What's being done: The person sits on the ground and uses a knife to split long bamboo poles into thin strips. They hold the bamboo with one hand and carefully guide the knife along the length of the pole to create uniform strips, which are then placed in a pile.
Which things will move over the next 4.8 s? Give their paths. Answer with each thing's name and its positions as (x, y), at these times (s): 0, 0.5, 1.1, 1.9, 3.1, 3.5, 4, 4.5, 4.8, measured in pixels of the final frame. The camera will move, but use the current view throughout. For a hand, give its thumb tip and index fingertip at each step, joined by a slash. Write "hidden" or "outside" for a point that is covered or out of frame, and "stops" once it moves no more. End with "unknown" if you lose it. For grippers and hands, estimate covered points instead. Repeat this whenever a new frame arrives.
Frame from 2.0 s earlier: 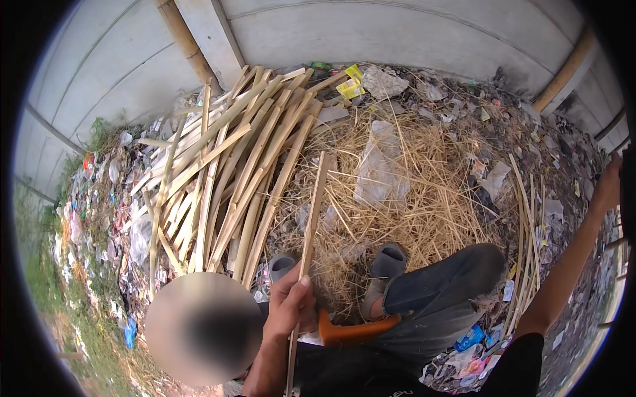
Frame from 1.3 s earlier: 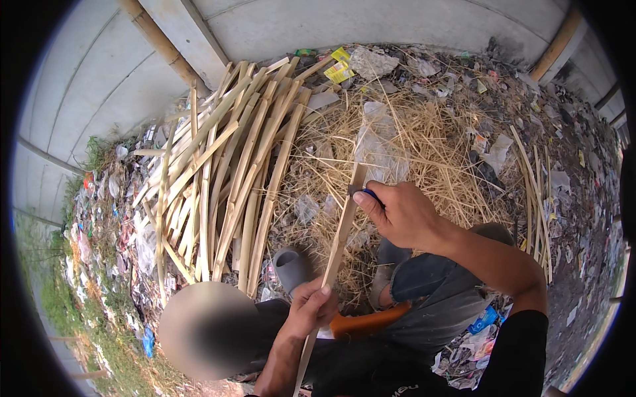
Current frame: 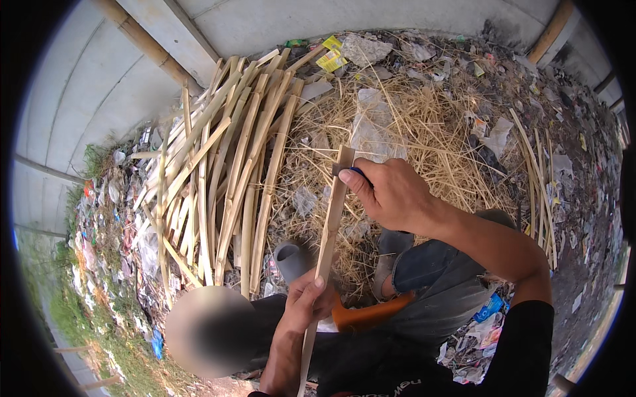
flat bamboo strip: (324, 264) (324, 260) (320, 263) (325, 267) (293, 279) (291, 281) (302, 256) (304, 251) (301, 261)
blue utility knife: (359, 174) (354, 173) (341, 217) (363, 178) (326, 78) (325, 188) (335, 186) (333, 187) (319, 154)
left hand: (321, 278)/(334, 258) (320, 274)/(334, 255) (319, 274)/(329, 255) (313, 275)/(339, 267) (291, 221)/(325, 193) (295, 231)/(314, 187) (326, 223)/(333, 201) (322, 196)/(332, 190) (312, 182)/(319, 217)
right hand: (341, 192)/(355, 195) (334, 199)/(349, 205) (324, 230)/(348, 226) (330, 207)/(351, 171) (316, 101)/(337, 101) (323, 211)/(326, 180) (349, 218)/(361, 201) (358, 201)/(371, 194) (347, 163)/(359, 159)

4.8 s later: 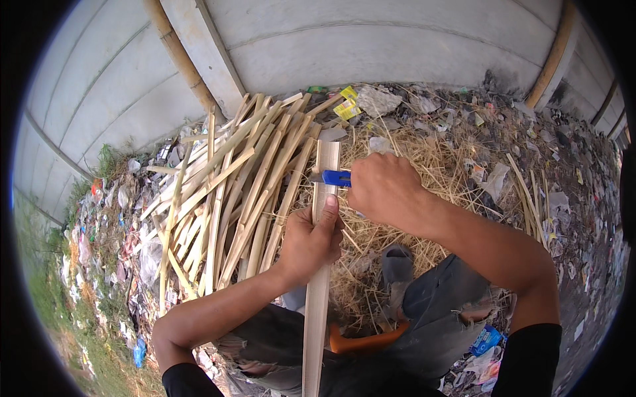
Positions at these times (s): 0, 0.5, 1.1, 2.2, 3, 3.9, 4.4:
flat bamboo strip: (319, 266) (313, 275) (322, 253) (309, 264) (308, 265) (313, 269) (326, 256)
blue utility knife: (340, 179) (412, 107) (354, 142) (347, 158) (380, 139) (417, 104) (387, 129)
left hand: (336, 197)/(338, 229) (325, 203)/(339, 241) (321, 198)/(350, 211) (332, 233)/(317, 185) (329, 247)/(314, 190) (330, 263)/(322, 202) (347, 264)/(348, 208)
right hand: (363, 187)/(372, 186) (407, 118)/(418, 127) (325, 160)/(334, 165) (369, 163)/(379, 163) (387, 151)/(399, 157) (405, 124)/(418, 135) (359, 140)/(366, 162)

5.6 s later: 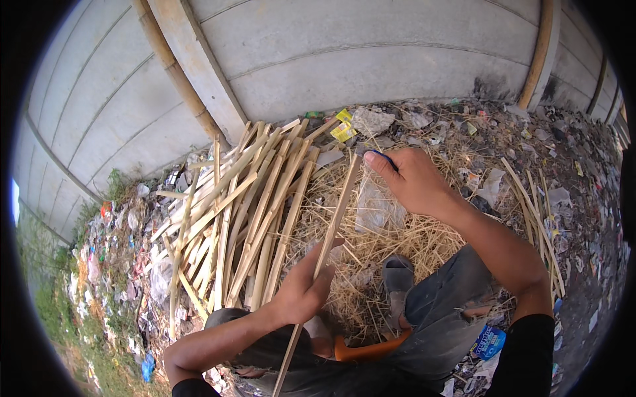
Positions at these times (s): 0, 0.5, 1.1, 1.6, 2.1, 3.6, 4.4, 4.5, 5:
flat bamboo strip: (319, 268) (312, 257) (304, 255) (302, 250) (308, 255) (318, 260) (299, 256) (295, 257) (302, 264)
blue utility knife: (384, 159) (359, 162) (341, 206) (333, 204) (355, 179) (343, 192) (339, 210) (338, 209) (369, 180)
left hand: (328, 270)/(335, 241) (322, 260)/(330, 234) (317, 258)/(324, 234) (317, 252)/(322, 235) (327, 258)/(326, 231) (338, 251)/(319, 225) (306, 224)/(319, 238) (306, 226)/(315, 242) (310, 244)/(315, 259)
right hand: (364, 165)/(388, 187) (338, 179)/(363, 202) (331, 182)/(359, 203) (316, 218)/(344, 229) (329, 203)/(350, 195) (342, 209)/(361, 212) (330, 220)/(357, 222) (330, 213)/(358, 214) (356, 186)/(376, 197)

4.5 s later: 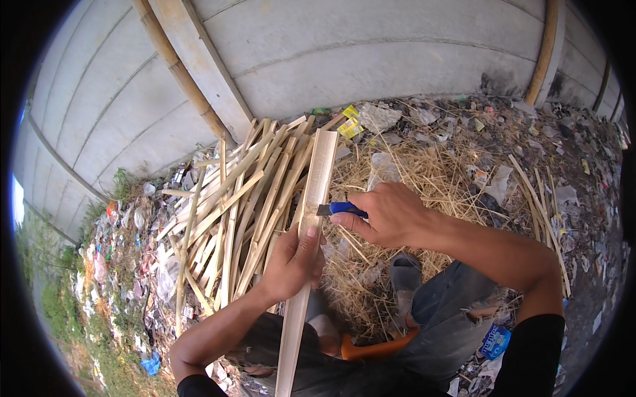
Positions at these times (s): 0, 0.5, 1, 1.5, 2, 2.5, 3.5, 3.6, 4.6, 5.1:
flat bamboo strip: (303, 258) (309, 266) (323, 274) (301, 265) (298, 267) (307, 260) (313, 265) (312, 263) (308, 261) (306, 257)
blue utility knife: (346, 209) (377, 179) (410, 114) (344, 225) (395, 135) (342, 221) (391, 133) (394, 133) (355, 175) (347, 189)
left hand: (313, 227)/(323, 243) (318, 246)/(323, 260) (329, 259)/(329, 270) (308, 245)/(320, 268) (314, 267)/(319, 255) (318, 264)/(328, 228) (316, 287)/(333, 231) (316, 286)/(334, 231) (315, 278)/(333, 223) (313, 273)/(328, 219)
right hand: (338, 213)/(367, 214) (364, 186)/(384, 196) (389, 124)/(411, 144) (337, 232)/(364, 227) (388, 140)/(401, 159) (334, 224)/(360, 226) (383, 139)/(398, 157) (388, 138)/(401, 156) (359, 170)/(370, 183) (347, 184)/(362, 202)

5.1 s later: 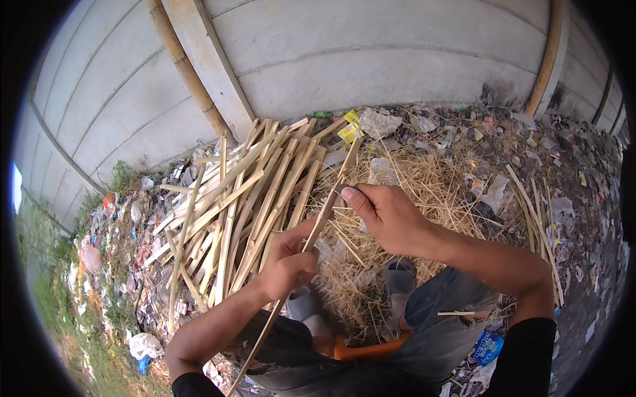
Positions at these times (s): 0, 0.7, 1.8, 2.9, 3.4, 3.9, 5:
flat bamboo strip: (305, 254) (305, 258) (306, 262) (305, 260) (305, 267) (296, 271) (306, 264)
blue utility knife: (349, 189) (345, 209) (369, 152) (330, 224) (375, 162) (364, 168) (377, 160)
right hand: (349, 184)/(362, 202) (325, 217)/(351, 227) (362, 163)/(377, 180) (326, 233)/(364, 248) (364, 163)/(380, 178) (348, 172)/(364, 187) (370, 162)/(383, 177)

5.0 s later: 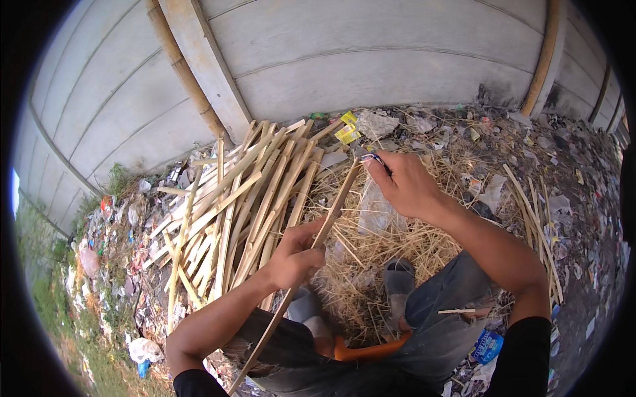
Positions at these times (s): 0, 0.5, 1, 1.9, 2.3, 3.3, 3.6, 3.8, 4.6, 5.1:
flat bamboo strip: (307, 265) (306, 260) (305, 255) (317, 257) (316, 259) (306, 255) (307, 259) (308, 258) (306, 259) (312, 259)
blue utility knife: (378, 161) (360, 190) (342, 202) (390, 149) (389, 150) (351, 193) (357, 194) (366, 212) (375, 177) (380, 157)
left hand: (320, 263)/(335, 217) (315, 263)/(334, 218) (316, 258)/(334, 218) (324, 263)/(340, 221) (322, 263)/(334, 219) (315, 255)/(329, 211) (320, 255)/(330, 212) (320, 257)/(330, 214) (324, 252)/(323, 211) (331, 253)/(323, 212)
right hand: (371, 163)/(383, 178) (356, 182)/(370, 197) (344, 191)/(357, 207) (380, 151)/(393, 166) (381, 153)/(392, 166) (343, 197)/(358, 208) (335, 196)/(365, 217) (339, 200)/(370, 224) (327, 232)/(356, 244) (373, 160)/(385, 175)

